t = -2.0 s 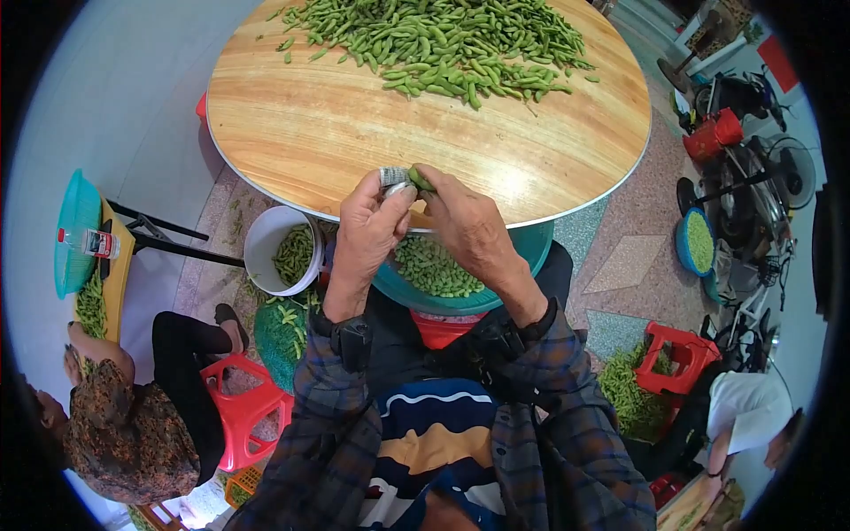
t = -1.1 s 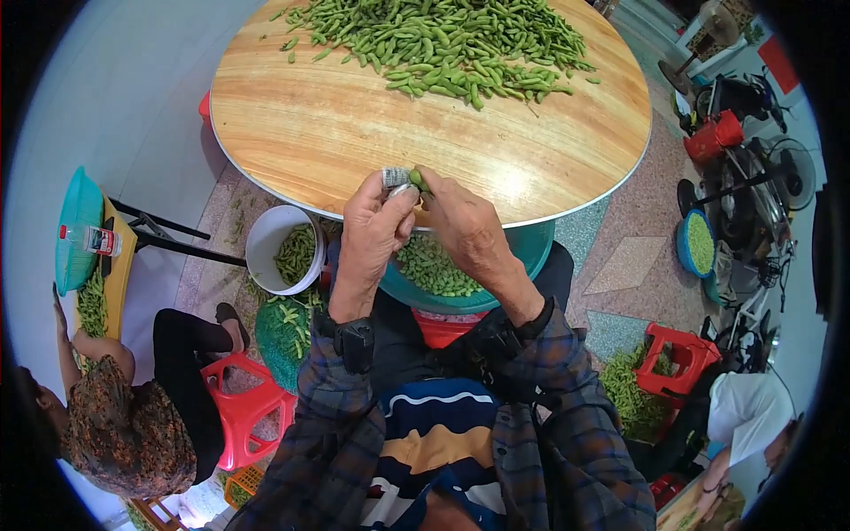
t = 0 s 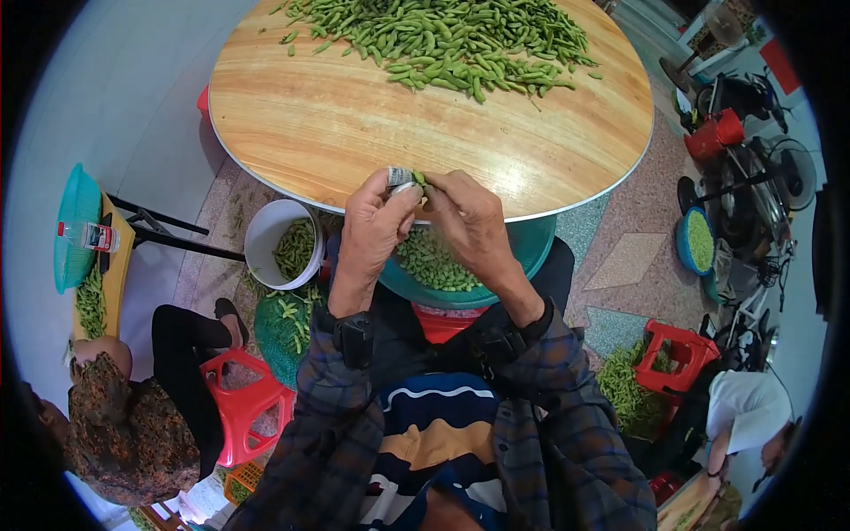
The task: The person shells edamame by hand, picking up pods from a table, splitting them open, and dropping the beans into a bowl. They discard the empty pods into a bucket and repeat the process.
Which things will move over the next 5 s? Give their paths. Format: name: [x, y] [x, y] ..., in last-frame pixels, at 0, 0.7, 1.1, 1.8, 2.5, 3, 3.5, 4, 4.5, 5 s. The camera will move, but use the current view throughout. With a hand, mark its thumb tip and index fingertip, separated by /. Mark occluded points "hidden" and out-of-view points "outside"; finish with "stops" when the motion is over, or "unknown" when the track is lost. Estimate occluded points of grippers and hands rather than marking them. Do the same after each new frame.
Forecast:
green edamame pod: [418, 179] [424, 190] [426, 195] [429, 197] [434, 206] [438, 202] [439, 200] [439, 198] [436, 189] [430, 193]
left hand: [416, 188]/[416, 191] [421, 201]/[421, 203] [423, 205]/[422, 210] [418, 204]/[421, 204] [425, 211]/[428, 211] [430, 204]/[428, 206] [430, 201]/[427, 205] [427, 196]/[429, 196] [426, 193]/[429, 194] [417, 196]/[422, 195]
right hand: [435, 194]/[427, 174] [440, 196]/[428, 201] [437, 205]/[441, 211] [441, 192]/[430, 204] [446, 206]/[432, 204] [452, 197]/[443, 198] [453, 201]/[443, 198] [454, 199]/[441, 195] [445, 212]/[448, 192] [443, 217]/[444, 192]

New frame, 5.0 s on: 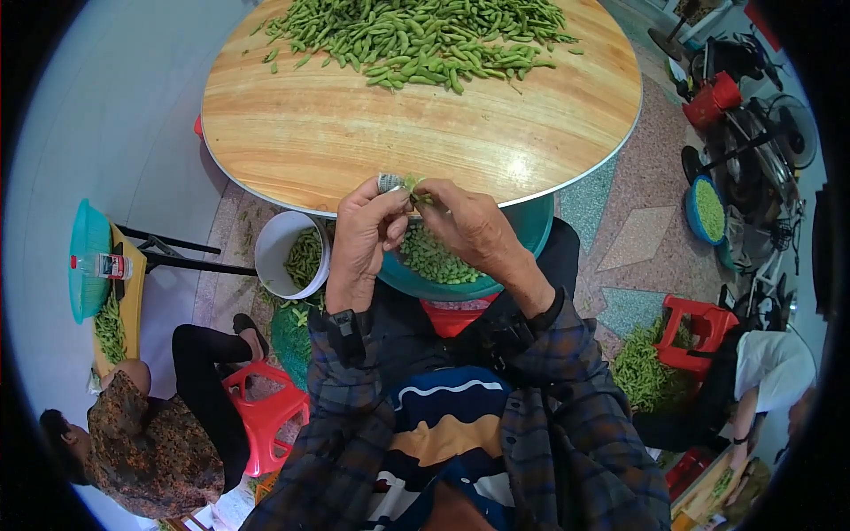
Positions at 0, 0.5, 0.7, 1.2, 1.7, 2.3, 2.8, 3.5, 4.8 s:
green edamame pod: [410, 187] [411, 190] [410, 188] [397, 192] [241, 250] hidden hidden hidden hidden
left hand: [399, 192]/[404, 191] [399, 193]/[404, 192] [399, 191]/[402, 190] [383, 195]/[387, 194] [239, 257]/[240, 259] [235, 192]/[240, 186] [350, 45]/[349, 52] [382, 47]/[389, 50] [387, 50]/[392, 53]
right hand: [427, 209]/[423, 184] [426, 215]/[425, 192] [424, 212]/[426, 194] [438, 216]/[432, 208] [464, 256]/[462, 237] [460, 188]/[459, 183] [402, 54]/[404, 48] [406, 56]/[408, 49] [405, 61]/[401, 41]

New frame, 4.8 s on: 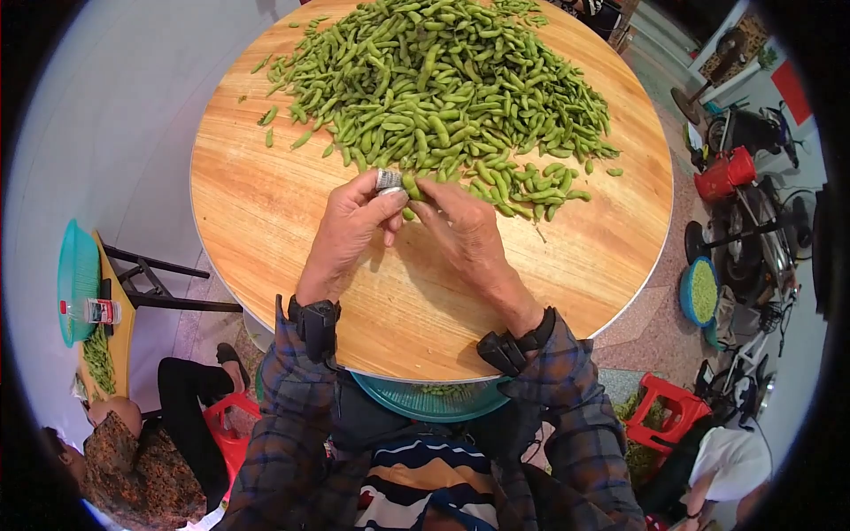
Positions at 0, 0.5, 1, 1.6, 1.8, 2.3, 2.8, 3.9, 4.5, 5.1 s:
green edamame pod: [412, 187] [408, 185] [408, 185] [411, 191] [412, 196] [418, 199] [417, 195] [427, 204] [415, 205] [395, 207]
left hand: [400, 193]/[406, 195] [396, 190]/[401, 194] [394, 188]/[400, 192] [398, 196]/[401, 200] [397, 196]/[402, 200] [403, 198]/[407, 199] [408, 203]/[411, 205] [414, 210]/[418, 209] [405, 196]/[403, 202] [391, 192]/[392, 198]
right hand: [420, 209]/[419, 179] [416, 208]/[410, 183] [420, 201]/[407, 178] [419, 198]/[414, 197] [424, 199]/[415, 196] [433, 198]/[416, 192] [421, 191]/[419, 191] [431, 208]/[425, 211] [433, 210]/[418, 208] [433, 362]/[420, 369]

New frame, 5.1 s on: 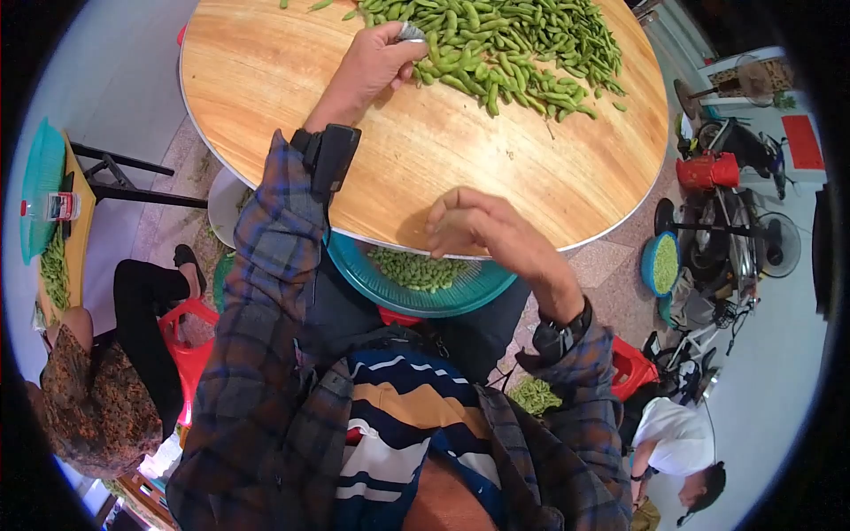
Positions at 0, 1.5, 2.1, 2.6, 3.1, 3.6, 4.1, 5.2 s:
green edamame pod: hidden hidden [498, 61] [485, 64] [469, 75] [480, 66] stops
left hand: [427, 45]/[424, 54] [228, 145]/[234, 136] [470, 64]/[472, 68] [474, 68]/[475, 72] [455, 62]/[449, 71] [454, 61]/[453, 69] [462, 65]/[465, 68] [464, 66]/[468, 71]
right hand: [451, 215]/[432, 225] [484, 97]/[491, 86] [512, 78]/[502, 64] [493, 90]/[494, 72] [476, 101]/[480, 92] [488, 85]/[498, 78] [475, 85]/[484, 68] [476, 87]/[486, 71]

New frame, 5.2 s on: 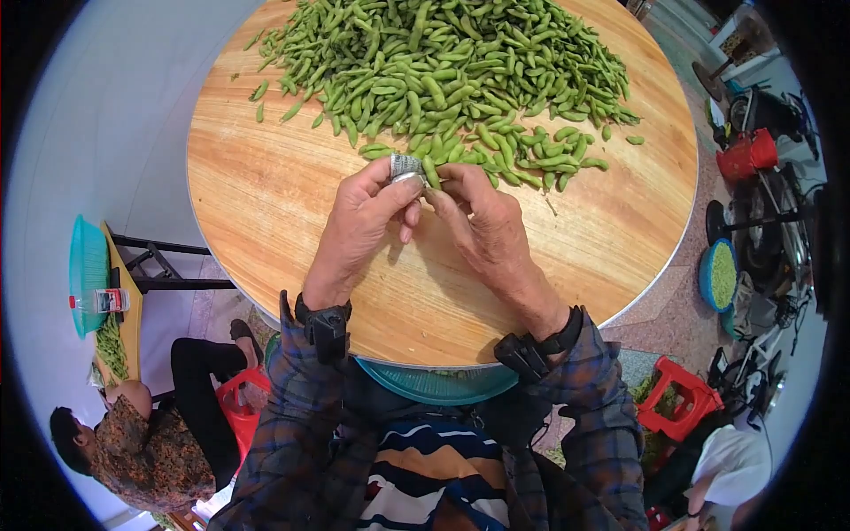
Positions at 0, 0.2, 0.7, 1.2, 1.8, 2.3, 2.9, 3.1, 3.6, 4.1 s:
green edamame pod: [430, 173] [429, 173] [429, 176] [428, 178] [428, 184] [435, 183] [430, 192] [431, 190] [440, 202] [433, 201]
left hand: [415, 179]/[425, 179] [413, 180]/[424, 180] [415, 182]/[421, 184] [415, 182]/[421, 184] [410, 191]/[417, 185] [420, 189]/[419, 197] [410, 186]/[419, 187] [415, 188]/[421, 188] [429, 193]/[433, 197] [423, 195]/[423, 201]
right hand: [438, 196]/[444, 174] [438, 198]/[444, 173] [434, 203]/[441, 182] [434, 202]/[440, 186] [449, 185]/[433, 196] [439, 194]/[437, 167] [443, 195]/[424, 177] [438, 203]/[432, 171] [451, 198]/[446, 180] [461, 179]/[445, 186]

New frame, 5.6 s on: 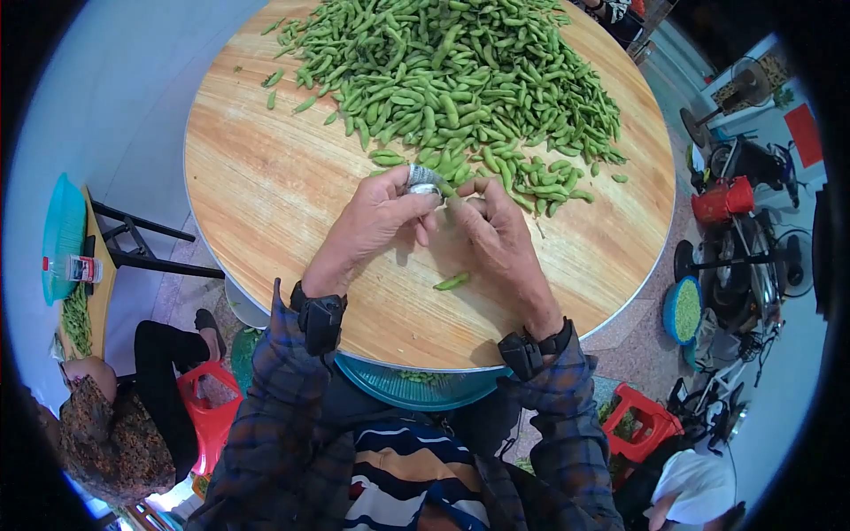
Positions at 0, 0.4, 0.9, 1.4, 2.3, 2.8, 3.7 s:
left hand: [434, 198]/[438, 195] [433, 192]/[439, 187] [439, 203]/[446, 201] [438, 213]/[434, 217] [439, 210]/[434, 217] [436, 209]/[436, 211] [434, 208]/[429, 214]
right hand: [457, 202]/[461, 195] [450, 210]/[450, 192] [447, 219]/[464, 209] [449, 225]/[464, 215] [448, 225]/[462, 212] [443, 224]/[456, 215] [462, 201]/[448, 218]

